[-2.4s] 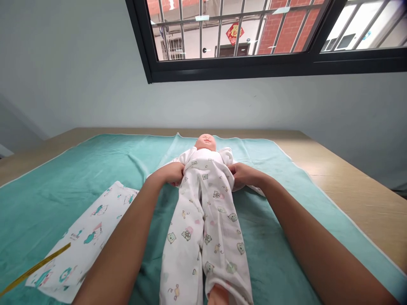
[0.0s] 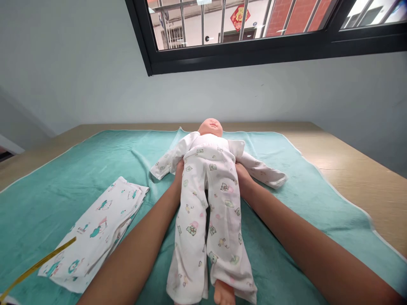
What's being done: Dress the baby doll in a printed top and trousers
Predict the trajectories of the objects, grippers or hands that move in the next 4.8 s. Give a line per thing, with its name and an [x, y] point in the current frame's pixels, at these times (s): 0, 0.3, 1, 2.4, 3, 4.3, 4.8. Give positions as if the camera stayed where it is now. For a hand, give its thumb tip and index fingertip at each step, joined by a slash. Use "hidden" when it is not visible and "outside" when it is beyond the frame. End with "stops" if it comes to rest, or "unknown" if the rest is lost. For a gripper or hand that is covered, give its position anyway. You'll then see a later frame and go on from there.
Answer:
white printed baby top: [210, 141] [210, 141] [210, 141] [205, 144] [206, 145] [208, 146] [204, 149]

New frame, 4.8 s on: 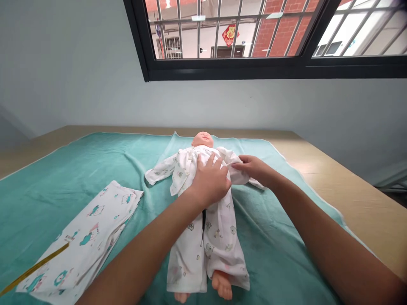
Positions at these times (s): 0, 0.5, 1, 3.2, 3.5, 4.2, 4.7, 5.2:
baby doll: [203, 172] [205, 175] [202, 175] [207, 181] [206, 181] [206, 185] stops
white printed baby top: [203, 153] [206, 157] [206, 155] [203, 159] [201, 161] [205, 164] [218, 169] [220, 178]
white printed baby trousers: [206, 216] [206, 216] [206, 216] [215, 229] [216, 228] [213, 249] stops
left hand: [228, 180]/[228, 174] [231, 191]/[227, 181] unknown
right hand: [232, 168]/[233, 170] [246, 171]/[247, 175] [234, 191]/[231, 183] [229, 199]/[216, 207] [231, 194]/[222, 196] [259, 187]/[251, 177] [227, 212]/[241, 218] [223, 218]/[220, 227]

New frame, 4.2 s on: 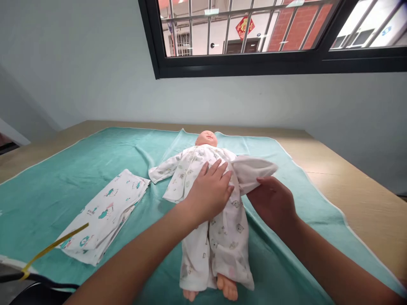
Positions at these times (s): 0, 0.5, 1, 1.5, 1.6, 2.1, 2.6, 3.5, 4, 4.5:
white printed baby top: [206, 155] [217, 160] [219, 170] [222, 176] [220, 176] [210, 174] [206, 171] [204, 165] [202, 168] [203, 169]
left hand: [233, 189]/[234, 175] [209, 180]/[218, 187] [216, 146]/[216, 140] [221, 160]/[227, 154] [229, 168]/[231, 162] [228, 176]/[227, 164] [176, 199]/[181, 171] [215, 182]/[205, 190] [209, 188]/[207, 194] [209, 198]/[210, 204]
right hand: [255, 178]/[249, 169] [223, 199]/[236, 204] [220, 204]/[217, 212] [243, 207]/[243, 207] [242, 206]/[241, 202] [235, 215]/[237, 225] [232, 191]/[224, 187] [208, 172]/[200, 173] [191, 145]/[194, 143] [210, 148]/[208, 149]

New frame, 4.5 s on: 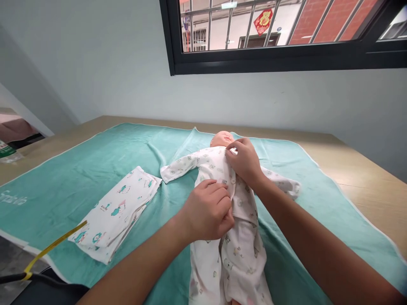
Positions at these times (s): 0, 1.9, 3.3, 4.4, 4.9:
white printed baby top: [220, 174] [224, 181] [223, 175] stops
right hand: [228, 151]/[225, 152] [225, 161]/[217, 154] [230, 188]/[235, 190] [229, 190]/[227, 186] [227, 185]/[227, 191]

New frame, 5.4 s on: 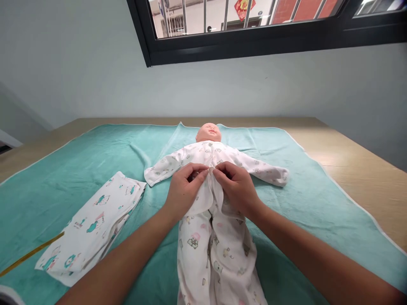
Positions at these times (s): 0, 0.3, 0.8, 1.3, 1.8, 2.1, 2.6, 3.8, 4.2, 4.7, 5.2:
right hand: [214, 171]/[218, 181] [217, 174]/[217, 180] [220, 174]/[218, 178] [218, 173]/[218, 179] [214, 175]/[212, 179] [218, 175]/[212, 177] [212, 177]/[209, 172] [214, 177]/[213, 183] [215, 176]/[214, 183] [213, 177]/[210, 182] [214, 175]/[209, 173]

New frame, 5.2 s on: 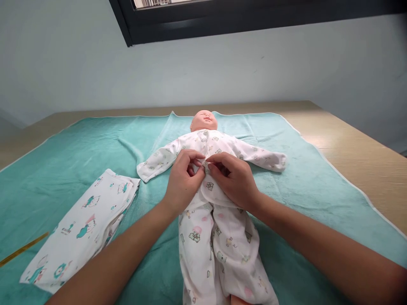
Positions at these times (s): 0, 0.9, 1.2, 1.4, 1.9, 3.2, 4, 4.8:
left hand: [202, 168]/[204, 159] [212, 147]/[216, 150] [212, 146]/[209, 150] [212, 144]/[207, 150] [212, 144]/[206, 151] [207, 143]/[202, 148] [204, 140]/[201, 145] [204, 136]/[198, 145]
right hand: [213, 166]/[208, 164] [217, 143]/[217, 151] [207, 143]/[216, 153] [212, 143]/[218, 152] [210, 143]/[218, 152] [212, 145]/[220, 153] [203, 152]/[212, 155] [205, 149]/[213, 148]

